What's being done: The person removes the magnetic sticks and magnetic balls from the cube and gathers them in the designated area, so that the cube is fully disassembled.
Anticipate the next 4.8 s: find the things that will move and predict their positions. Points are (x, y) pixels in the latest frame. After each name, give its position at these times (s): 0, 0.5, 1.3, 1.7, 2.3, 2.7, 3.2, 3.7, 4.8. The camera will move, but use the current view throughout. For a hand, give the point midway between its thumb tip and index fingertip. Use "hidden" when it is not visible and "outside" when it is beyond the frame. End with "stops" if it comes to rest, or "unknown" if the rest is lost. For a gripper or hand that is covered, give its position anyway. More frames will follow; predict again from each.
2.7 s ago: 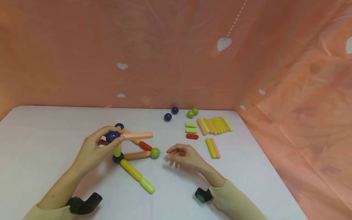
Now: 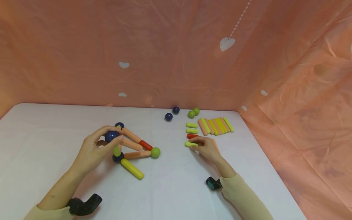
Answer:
long yellow magnetic stick: (133, 169) (133, 169) (131, 167) (134, 166) (143, 168) (173, 154) (196, 144) (216, 141) (221, 147)
right hand: (187, 144) (172, 147) (132, 171) (132, 169) (142, 167) (171, 154) (194, 145) (214, 140) (217, 142)

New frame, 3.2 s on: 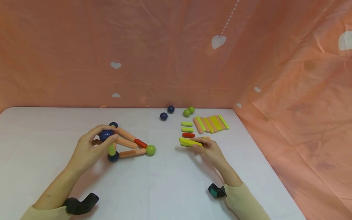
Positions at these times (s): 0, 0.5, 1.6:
long yellow magnetic stick: (191, 142) (211, 138) (216, 145)
right hand: (190, 143) (209, 138) (212, 139)

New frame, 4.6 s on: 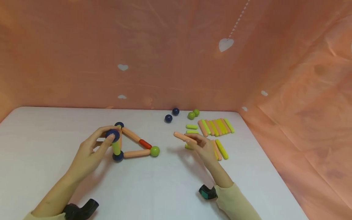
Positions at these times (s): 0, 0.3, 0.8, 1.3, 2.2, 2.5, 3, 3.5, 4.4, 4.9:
long peach magnetic stick: (185, 138) (207, 134) (224, 135) (224, 147) (223, 151) stops
right hand: (184, 138) (206, 132) (223, 135) (223, 147) (201, 140) (182, 139) (153, 147) (148, 151) (152, 149) (152, 147)

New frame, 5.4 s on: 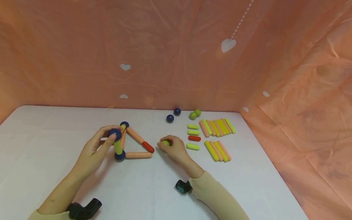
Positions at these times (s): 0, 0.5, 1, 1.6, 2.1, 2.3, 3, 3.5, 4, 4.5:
green magnetic ball: (165, 144) (172, 129) stops
long peach magnetic stick: (139, 155) (139, 155) (139, 155) (139, 155) (139, 155) (139, 155) (137, 159) (139, 159) (144, 160) (163, 155)
left hand: (116, 133) (115, 132) (115, 132) (115, 132) (115, 132) (115, 132) (119, 135) stops
right hand: (157, 143) (168, 128) (168, 126) (171, 127) (153, 140) (146, 146) (137, 159) (140, 161) (143, 162) (160, 157)

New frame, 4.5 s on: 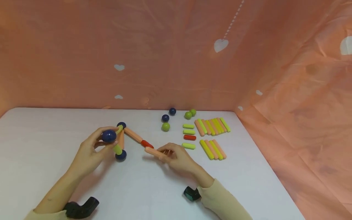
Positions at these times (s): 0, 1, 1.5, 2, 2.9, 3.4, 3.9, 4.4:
long peach magnetic stick: (157, 155) (209, 137) (221, 140) (222, 147) stops
right hand: (155, 156) (208, 137) (221, 142) (221, 145) (173, 135) (155, 137) (141, 144) (143, 146)

